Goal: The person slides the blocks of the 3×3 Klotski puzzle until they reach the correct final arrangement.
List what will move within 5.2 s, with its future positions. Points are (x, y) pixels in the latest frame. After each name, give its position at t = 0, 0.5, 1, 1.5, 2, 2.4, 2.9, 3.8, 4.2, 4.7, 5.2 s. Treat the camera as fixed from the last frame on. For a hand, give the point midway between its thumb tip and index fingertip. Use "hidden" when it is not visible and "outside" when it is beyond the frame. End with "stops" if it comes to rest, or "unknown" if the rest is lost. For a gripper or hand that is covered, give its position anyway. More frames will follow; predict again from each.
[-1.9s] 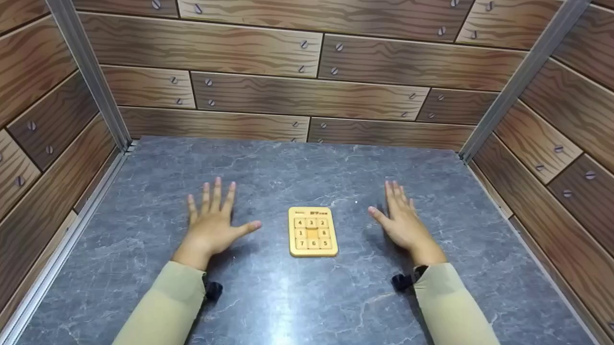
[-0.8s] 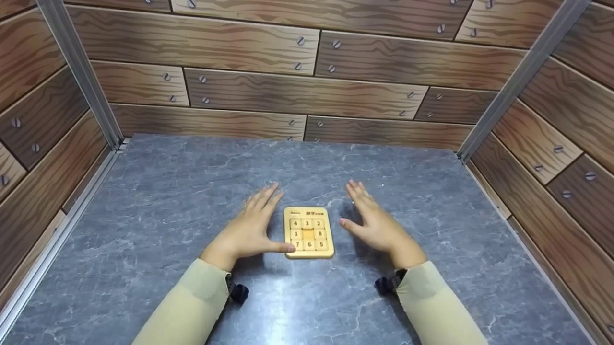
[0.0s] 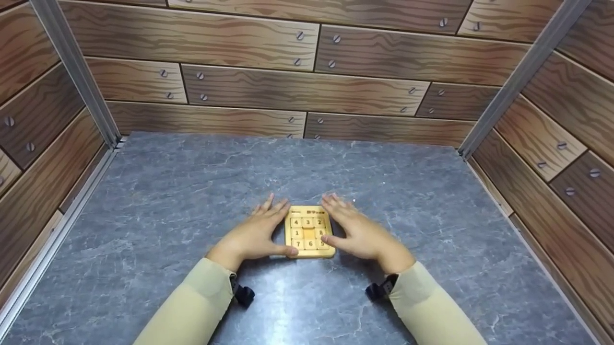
right hand: (331, 221) (321, 233) (318, 237) (318, 243) (319, 249) (313, 238) (315, 238) (310, 251) (310, 242) (321, 242) (318, 251)

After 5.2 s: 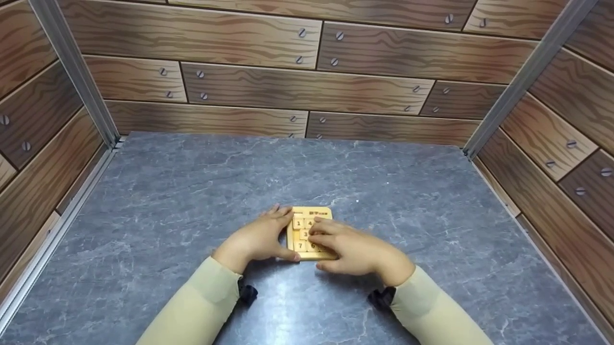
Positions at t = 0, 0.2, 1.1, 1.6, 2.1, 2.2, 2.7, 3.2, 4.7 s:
wooden tile number 4: (310, 223) (310, 223) (310, 223) (310, 223) (310, 223) (310, 223) (311, 223) (322, 224) (322, 224)
wooden tile number 8: hidden hidden (322, 235) (311, 231) stops
right hand: (321, 253) (317, 256) (327, 252) (331, 242) (333, 251) (333, 250) (322, 246) (333, 242) (330, 250)

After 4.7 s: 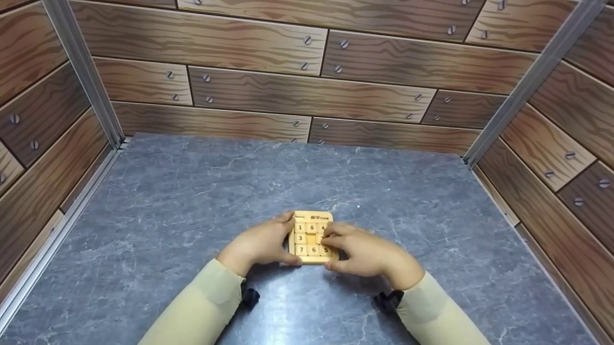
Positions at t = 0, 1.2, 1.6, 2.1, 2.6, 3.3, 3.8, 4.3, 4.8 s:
wooden tile number 2: (323, 239) (313, 238) (313, 238) (313, 238) (312, 238) (312, 232) stops
right hand: (331, 255) (334, 254) (323, 243) (332, 243) (323, 252) (315, 254) (325, 254) (314, 264) (316, 255)

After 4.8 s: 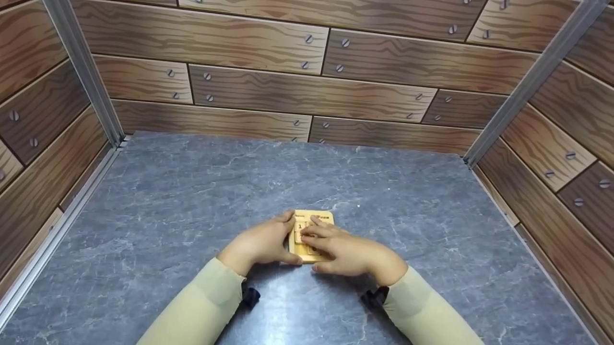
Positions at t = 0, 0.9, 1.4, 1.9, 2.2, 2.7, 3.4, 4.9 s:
right hand: (316, 254) (327, 265) (322, 265) (336, 266) (330, 267) (338, 260) (333, 242) (331, 245)

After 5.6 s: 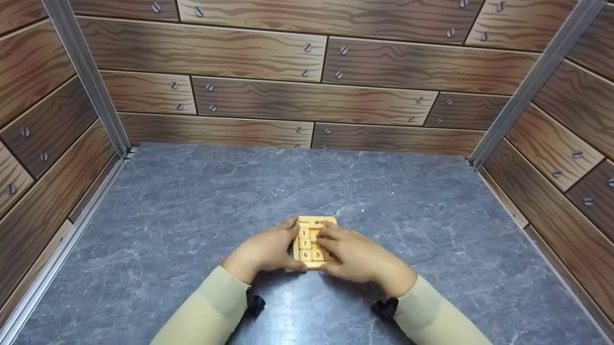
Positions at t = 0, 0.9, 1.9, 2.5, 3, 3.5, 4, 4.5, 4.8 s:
wooden tile number 5: (318, 255) (318, 255) (318, 255) (330, 256) stops
right hand: (327, 256) (330, 263) (339, 263) (338, 273) (335, 269) (331, 274) (331, 256) (331, 262) (337, 253)

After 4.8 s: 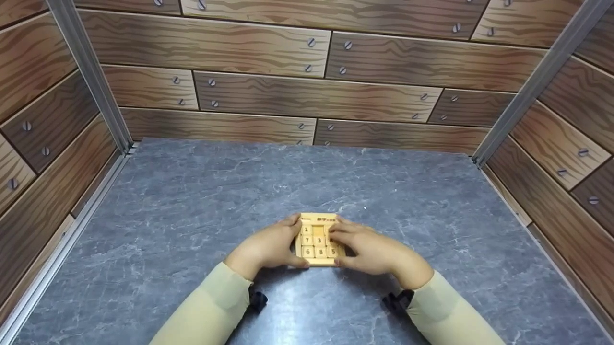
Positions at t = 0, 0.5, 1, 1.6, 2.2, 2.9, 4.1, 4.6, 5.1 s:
wooden tile number 7: (307, 241) (307, 241) (307, 241) (307, 241) (307, 241) (307, 241) (318, 241) stops
right hand: (339, 250) (336, 248) (339, 251) (339, 249) (332, 259) (341, 257) (328, 266) (325, 264) (332, 262)

